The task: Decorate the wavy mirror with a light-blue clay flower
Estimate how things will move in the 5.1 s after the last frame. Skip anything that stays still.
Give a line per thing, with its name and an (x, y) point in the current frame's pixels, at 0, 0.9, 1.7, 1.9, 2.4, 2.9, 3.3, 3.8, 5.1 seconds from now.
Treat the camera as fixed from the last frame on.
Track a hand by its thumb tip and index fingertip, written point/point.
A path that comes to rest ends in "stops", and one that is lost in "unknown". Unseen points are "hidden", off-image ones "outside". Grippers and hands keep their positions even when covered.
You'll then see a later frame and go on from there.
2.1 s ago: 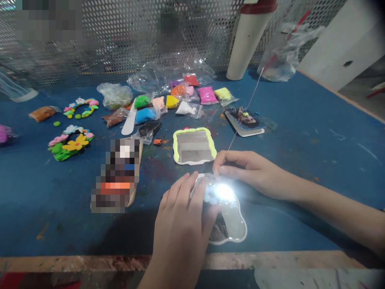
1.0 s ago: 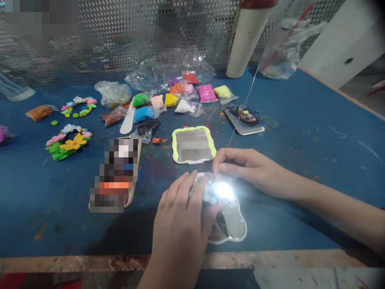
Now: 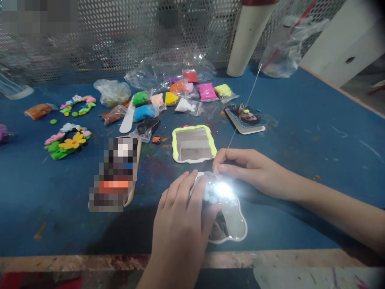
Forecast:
long thin metal needle: (238, 124) (245, 123) (240, 124) (239, 126) (250, 123) (251, 122) (248, 123) (243, 124) (242, 122)
left hand: (215, 202)/(206, 181) (215, 204)/(203, 180) (214, 202)/(204, 180) (214, 203)/(204, 180) (211, 202)/(202, 181) (208, 200)/(205, 184) (208, 202)/(203, 179) (197, 199)/(204, 187) (211, 202)/(203, 179)
right hand: (215, 167)/(220, 177) (219, 162)/(222, 172) (216, 165)/(219, 176) (218, 161)/(223, 171) (230, 143)/(233, 151) (225, 149)/(229, 158) (222, 153)/(225, 161) (216, 158)/(221, 166) (214, 163)/(217, 174)

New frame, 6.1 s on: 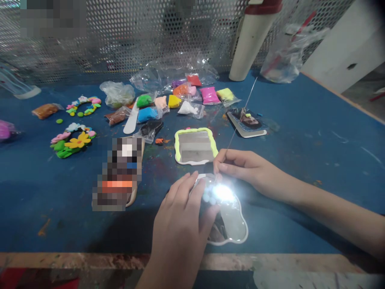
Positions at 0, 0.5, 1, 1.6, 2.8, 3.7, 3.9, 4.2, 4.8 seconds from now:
long thin metal needle: (236, 131) (239, 127) (237, 129) (237, 129) (239, 128) (247, 130) stops
left hand: (211, 203)/(206, 181) (212, 203)/(206, 182) (212, 203)/(206, 182) (211, 203)/(205, 181) (210, 202)/(205, 181) (208, 200)/(206, 184) (205, 203)/(204, 181) (201, 204)/(198, 183) (206, 201)/(207, 185)
right hand: (215, 165)/(219, 174) (215, 165)/(219, 174) (214, 165)/(219, 173) (214, 165)/(218, 174) (216, 163)/(221, 172) (225, 154)/(229, 161) (225, 154)/(229, 162) (223, 158)/(226, 165) (223, 159)/(226, 167)

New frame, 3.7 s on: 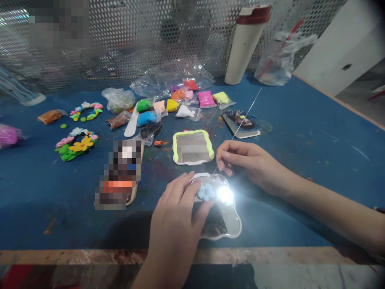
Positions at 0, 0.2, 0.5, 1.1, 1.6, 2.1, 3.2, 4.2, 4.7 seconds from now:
left hand: (204, 198)/(202, 183) (201, 201)/(200, 180) (197, 202)/(195, 182) (202, 199)/(203, 184) (206, 200)/(194, 182) (209, 197)/(205, 181) (206, 204)/(201, 186) (211, 202)/(204, 178) (208, 200)/(206, 179)
right hand: (219, 154)/(222, 161) (218, 154)/(222, 161) (216, 158)/(220, 164) (216, 159)/(219, 166) (216, 157)/(220, 165) (216, 158)/(220, 165) (215, 158)/(219, 166) (215, 168)/(218, 177) (217, 171)/(219, 179)

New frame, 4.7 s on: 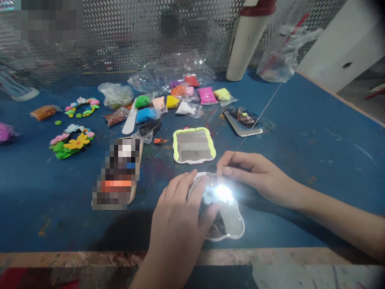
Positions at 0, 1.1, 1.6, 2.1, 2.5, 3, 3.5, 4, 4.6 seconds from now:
long thin metal needle: (247, 135) (245, 136) (242, 134) (245, 130) (256, 130) (245, 128) (231, 131) (234, 128) (236, 127)
right hand: (221, 170)/(222, 179) (219, 170)/(222, 180) (219, 168)/(223, 178) (219, 168)/(222, 176) (225, 155)/(226, 164) (221, 157)/(223, 166) (211, 164)/(215, 173) stops

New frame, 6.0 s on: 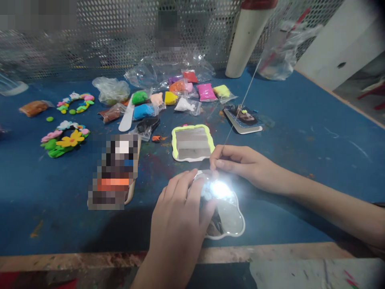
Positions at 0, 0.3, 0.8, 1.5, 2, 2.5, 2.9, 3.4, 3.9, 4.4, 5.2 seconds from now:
long thin metal needle: (235, 120) (234, 125) (234, 124) (234, 124) (248, 122) (253, 123) (257, 123) (255, 124) (261, 123) (263, 120) (268, 119)
left hand: (208, 195)/(206, 179) (209, 196)/(208, 175) (208, 196)/(208, 176) (209, 196)/(208, 176) (210, 199)/(202, 180) (207, 196)/(207, 183) (207, 203)/(212, 182) (214, 202)/(212, 183) (212, 205)/(208, 176) (211, 199)/(213, 180) (212, 199)/(219, 184)
right hand: (212, 161)/(217, 171) (213, 160)/(219, 170) (212, 162)/(216, 171) (212, 161)/(216, 171) (226, 145)/(228, 154) (231, 149)/(232, 158) (231, 149)/(232, 158) (230, 151)/(232, 159) (226, 155)/(231, 165) stops

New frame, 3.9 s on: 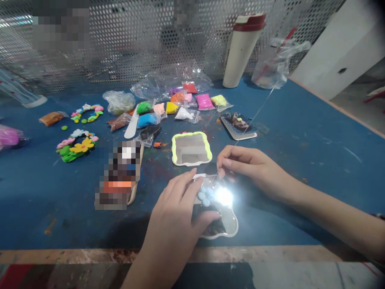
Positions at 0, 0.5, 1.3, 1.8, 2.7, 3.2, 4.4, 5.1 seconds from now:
long thin metal needle: (246, 132) (248, 130) (252, 128) (251, 129) (254, 192) stops
light-blue clay flower: (206, 196) (208, 195) (202, 187) stops
left hand: (208, 207)/(203, 179) (207, 201)/(208, 183) (207, 201)/(213, 187) (204, 198)/(200, 175) stops
right hand: (218, 160)/(222, 169) (217, 162)/(221, 171) (219, 160)/(221, 169) (219, 162)/(221, 171) (230, 194)/(223, 196) stops

